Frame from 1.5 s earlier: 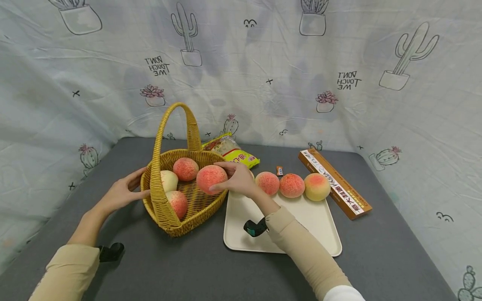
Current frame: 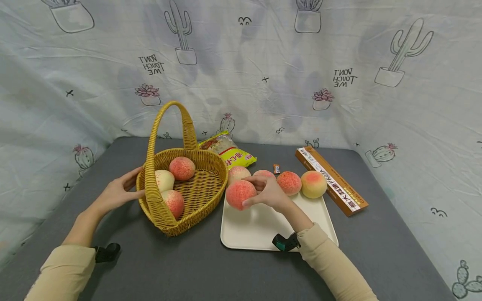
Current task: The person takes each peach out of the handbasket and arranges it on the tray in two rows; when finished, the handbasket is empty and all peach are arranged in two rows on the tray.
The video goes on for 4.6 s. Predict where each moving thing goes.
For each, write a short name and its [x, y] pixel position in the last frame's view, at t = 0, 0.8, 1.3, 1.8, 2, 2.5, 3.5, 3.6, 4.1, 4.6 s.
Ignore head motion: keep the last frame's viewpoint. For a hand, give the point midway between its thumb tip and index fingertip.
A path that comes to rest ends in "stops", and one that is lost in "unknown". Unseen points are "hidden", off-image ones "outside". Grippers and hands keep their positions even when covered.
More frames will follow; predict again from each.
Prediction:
pink-red peach: [241, 195] [239, 213] [236, 214] stops
pink-red peach: [171, 205] [171, 205] [171, 205] [171, 205] [171, 205] [171, 205] [179, 198] [180, 198] [184, 198] [191, 190]
right hand: [239, 193] [238, 213] [235, 214] [228, 201] [214, 193] [170, 194] [175, 198] [176, 199] [179, 198] [187, 191]

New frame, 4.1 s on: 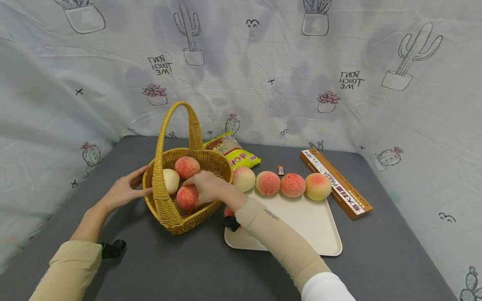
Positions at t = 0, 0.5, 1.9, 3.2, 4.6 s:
pink-red peach: [189, 197] [197, 190] [261, 187] [269, 208] [268, 213]
right hand: [185, 197] [193, 190] [262, 188] [269, 208] [268, 210]

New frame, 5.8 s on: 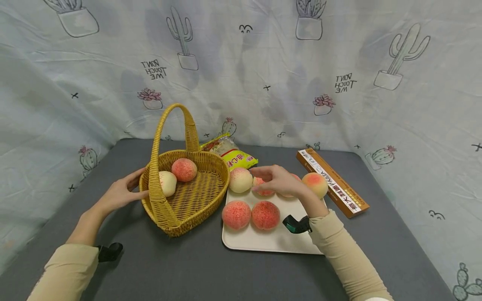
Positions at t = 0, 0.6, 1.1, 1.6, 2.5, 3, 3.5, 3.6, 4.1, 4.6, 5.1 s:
pale yellow peach with pink speckles: [164, 184] [164, 184] [164, 184] [163, 182] [172, 185] [174, 176] [194, 168] [198, 169] [234, 186] [264, 193] [281, 195]
right hand: [249, 181] [192, 163] [162, 160] [153, 177] [160, 190] [166, 175] [189, 166] [195, 168] [233, 185] [264, 191] [282, 194]

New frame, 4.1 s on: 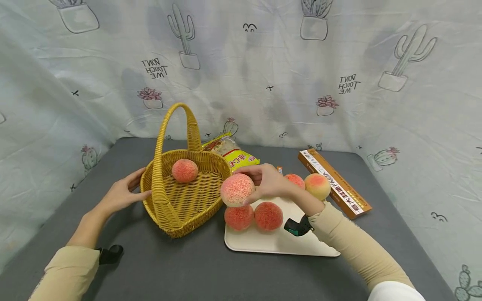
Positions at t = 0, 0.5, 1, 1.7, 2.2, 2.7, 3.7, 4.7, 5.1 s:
pale yellow peach with pink speckles: [237, 191] [268, 198] [285, 200] [301, 205] [301, 213] [299, 217] [294, 222] stops
right hand: [236, 189] [267, 196] [285, 199] [302, 203] [301, 212] [300, 216] [283, 179] [190, 143] [174, 146]

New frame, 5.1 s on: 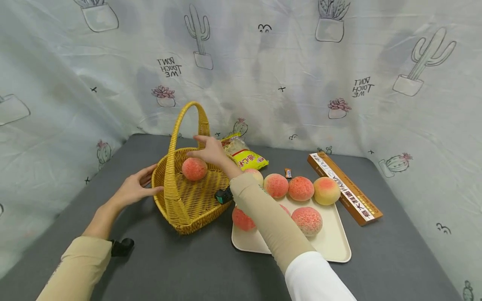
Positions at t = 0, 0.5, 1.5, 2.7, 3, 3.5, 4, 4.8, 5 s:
pink-red peach: [194, 169] [194, 169] [193, 169] [200, 152] [202, 158] [219, 175] [253, 183] [295, 212] [304, 213]
right hand: [186, 144] [187, 150] [189, 168] [197, 149] [201, 155] [220, 174] [255, 183] [298, 212] [306, 212]

